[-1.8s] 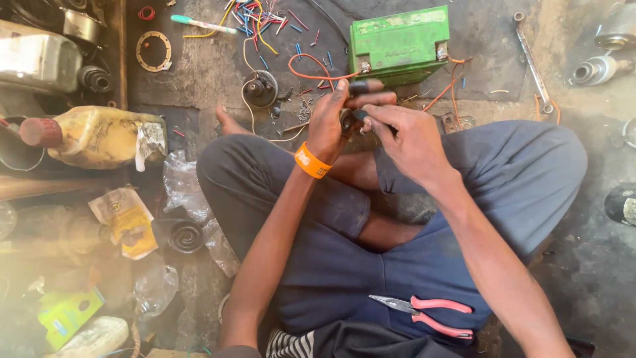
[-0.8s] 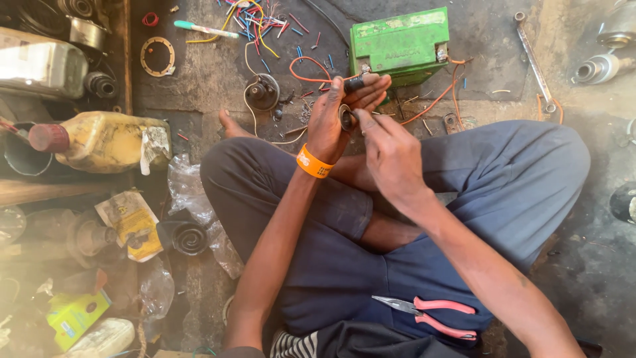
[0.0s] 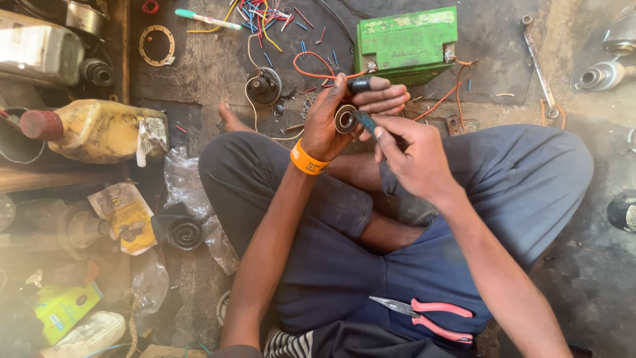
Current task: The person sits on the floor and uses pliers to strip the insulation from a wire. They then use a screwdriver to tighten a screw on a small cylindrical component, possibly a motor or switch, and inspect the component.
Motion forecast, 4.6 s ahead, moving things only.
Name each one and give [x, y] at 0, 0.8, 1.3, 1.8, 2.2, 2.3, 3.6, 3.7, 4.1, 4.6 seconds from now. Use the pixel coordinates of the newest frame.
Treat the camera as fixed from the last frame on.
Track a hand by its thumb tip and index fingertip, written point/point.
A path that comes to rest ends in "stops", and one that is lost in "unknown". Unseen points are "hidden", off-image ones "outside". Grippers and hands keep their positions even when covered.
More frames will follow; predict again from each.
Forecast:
flat dark blue metal blade: [374, 128] [367, 136] [362, 142] [370, 136] [366, 140] [366, 140] [372, 135] [374, 135] [381, 126] [450, 114]
left hand: [334, 73]/[381, 80] [346, 79]/[386, 78] [346, 78]/[377, 59] [350, 88]/[387, 77] [355, 89]/[388, 80] [353, 86]/[385, 76] [341, 72]/[377, 61] [337, 70]/[377, 60] [332, 68]/[380, 64] [306, 67]/[380, 66]
right hand: [379, 131]/[366, 121] [364, 140]/[360, 116] [358, 140]/[354, 116] [375, 142]/[364, 124] [366, 146]/[358, 124] [365, 147]/[358, 123] [362, 136]/[373, 118] [366, 137]/[374, 118] [377, 134]/[380, 115] [402, 119]/[411, 101]

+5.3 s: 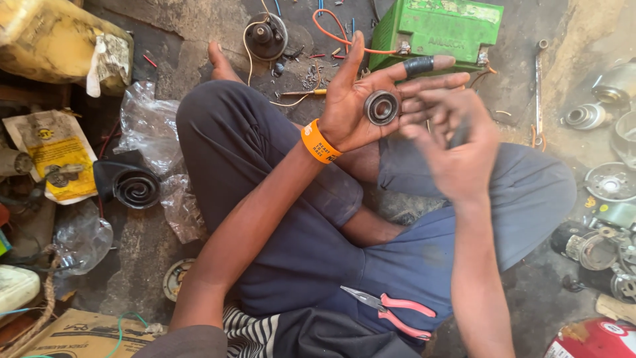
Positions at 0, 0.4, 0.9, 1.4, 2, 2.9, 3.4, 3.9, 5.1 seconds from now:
small round metal ball bearing: [382, 107] [380, 102] [381, 101] [380, 103] [386, 105] [385, 120] [387, 117] [389, 112] [393, 122]
flat dark blue metal blade: [460, 132] [511, 78] [510, 105] [430, 113] [416, 122] [409, 123] [434, 121] [421, 117] [418, 118]
black rubber seal ring: [441, 72] [467, 59] [468, 43] stops
left hand: [351, 30]/[446, 64] [359, 37]/[430, 60] [342, 29]/[441, 49] [349, 32]/[436, 55] [390, 52]/[435, 58] [398, 54]/[417, 104] [383, 44]/[441, 100] [387, 38]/[445, 98] [415, 57]/[432, 112]
right hand: [407, 128]/[427, 97] [478, 65]/[469, 62] [503, 95]/[499, 90] [422, 117]/[424, 95] [405, 122]/[412, 95] [405, 125]/[405, 103] [431, 128]/[435, 103] [425, 122]/[424, 99] [431, 117]/[419, 102]

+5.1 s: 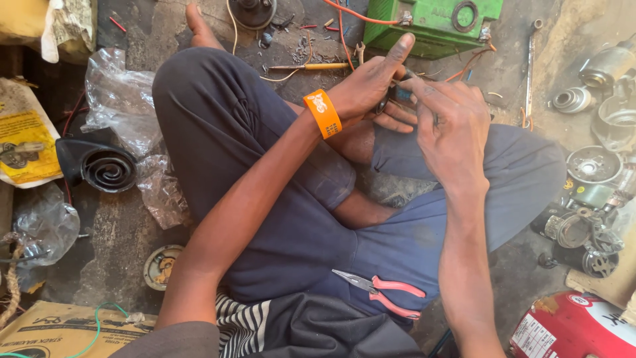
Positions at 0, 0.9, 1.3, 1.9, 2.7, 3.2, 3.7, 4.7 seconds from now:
small round metal ball bearing: [381, 103] [389, 94] [380, 90] [385, 93] [384, 104] [377, 110] stops
flat dark blue metal blade: [407, 99] [403, 116] [403, 119] [436, 110] [428, 114] [424, 123] [415, 124] [410, 130]
left hand: [407, 32]/[419, 93] [395, 51]/[424, 59] [363, 20]/[428, 45] [371, 18]/[437, 58] [387, 36]/[433, 76] [386, 41]/[418, 100] [374, 32]/[422, 101] [379, 36]/[415, 92]
right hand: [421, 99]/[409, 82] [405, 116]/[401, 101] [409, 120]/[400, 103] [425, 107]/[432, 85] [422, 105]/[424, 86] [415, 109]/[412, 94] [404, 120]/[405, 98] [401, 116]/[398, 99]

